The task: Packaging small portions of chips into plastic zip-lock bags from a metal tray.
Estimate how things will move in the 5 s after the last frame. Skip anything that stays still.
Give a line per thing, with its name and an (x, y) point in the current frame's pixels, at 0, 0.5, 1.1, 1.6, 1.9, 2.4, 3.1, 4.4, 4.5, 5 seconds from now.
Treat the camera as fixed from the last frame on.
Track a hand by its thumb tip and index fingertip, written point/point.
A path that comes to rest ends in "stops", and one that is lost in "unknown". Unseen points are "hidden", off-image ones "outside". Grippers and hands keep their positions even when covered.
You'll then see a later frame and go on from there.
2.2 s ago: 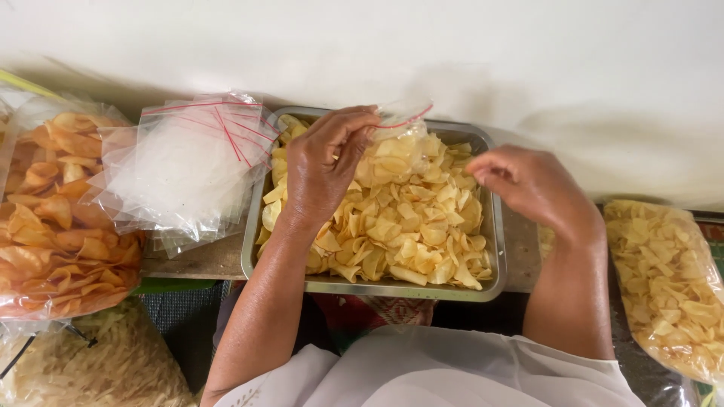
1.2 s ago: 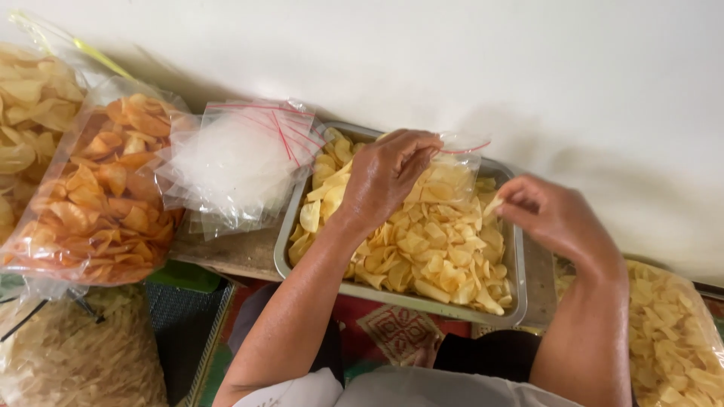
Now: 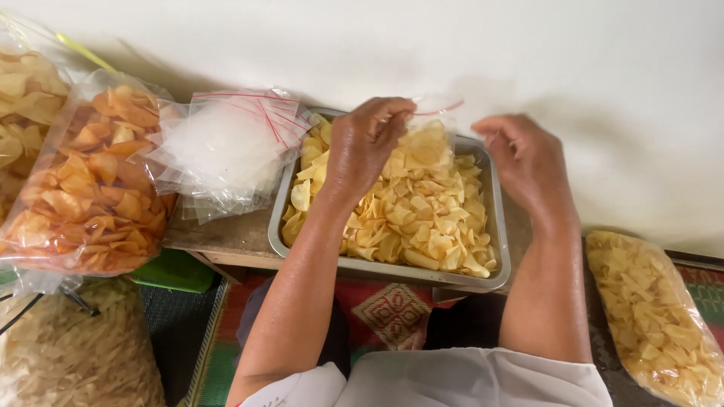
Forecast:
small clear zip-lock bag of chips: (423, 139) (430, 136) (425, 138) (438, 153) (440, 160) (439, 161) (399, 98) (440, 158) stops
left hand: (406, 112)/(417, 105) (407, 114)/(415, 105) (411, 116)/(422, 105) (427, 132)/(439, 128) (436, 139)/(445, 137) (436, 137)/(447, 134) (374, 85)/(377, 70) (426, 139)/(440, 134) stops
right hand: (494, 139)/(475, 131) (451, 181)/(453, 172) (439, 176)/(446, 177) (468, 132)/(465, 131) (473, 138)/(468, 139) (464, 131)/(458, 142) (440, 159)/(426, 136) (478, 139)/(477, 123) (480, 141)/(477, 125) (478, 144)/(472, 130)

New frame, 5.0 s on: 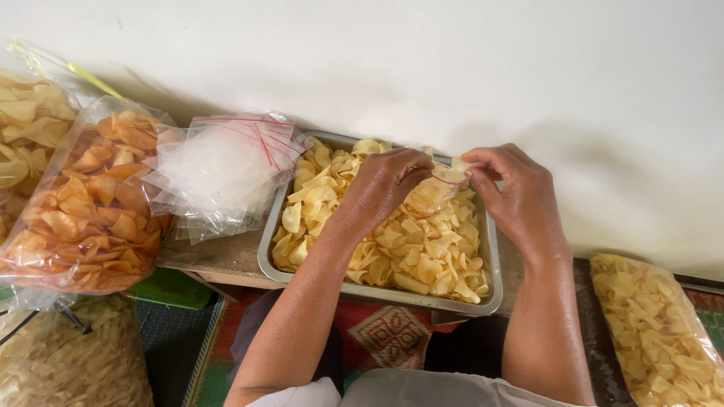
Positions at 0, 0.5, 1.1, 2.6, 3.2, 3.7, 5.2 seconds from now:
small clear zip-lock bag of chips: (436, 190) (433, 195) (429, 190) (427, 202) (424, 205) stops
left hand: (425, 173)/(435, 170) (432, 171)/(442, 170) (427, 160)/(435, 158) (431, 187)/(431, 172) (434, 183)/(432, 169) (430, 168)/(434, 165) (428, 169)/(436, 159)
right hand: (473, 174)/(466, 161) (463, 176)/(449, 162) (467, 175)/(442, 157) (457, 166)/(461, 161) (455, 166)/(457, 163) (456, 169)/(457, 165) (452, 168)/(450, 163)

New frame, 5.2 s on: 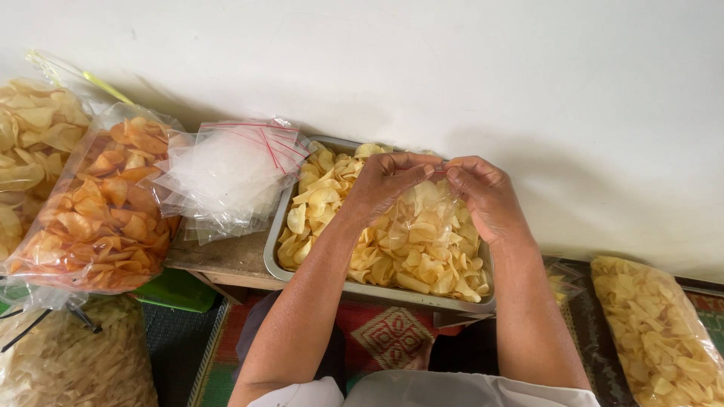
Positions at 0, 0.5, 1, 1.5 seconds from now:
right hand: (452, 171)/(450, 166) (450, 175)/(451, 169) (459, 170)/(459, 165) (467, 170)/(471, 165)

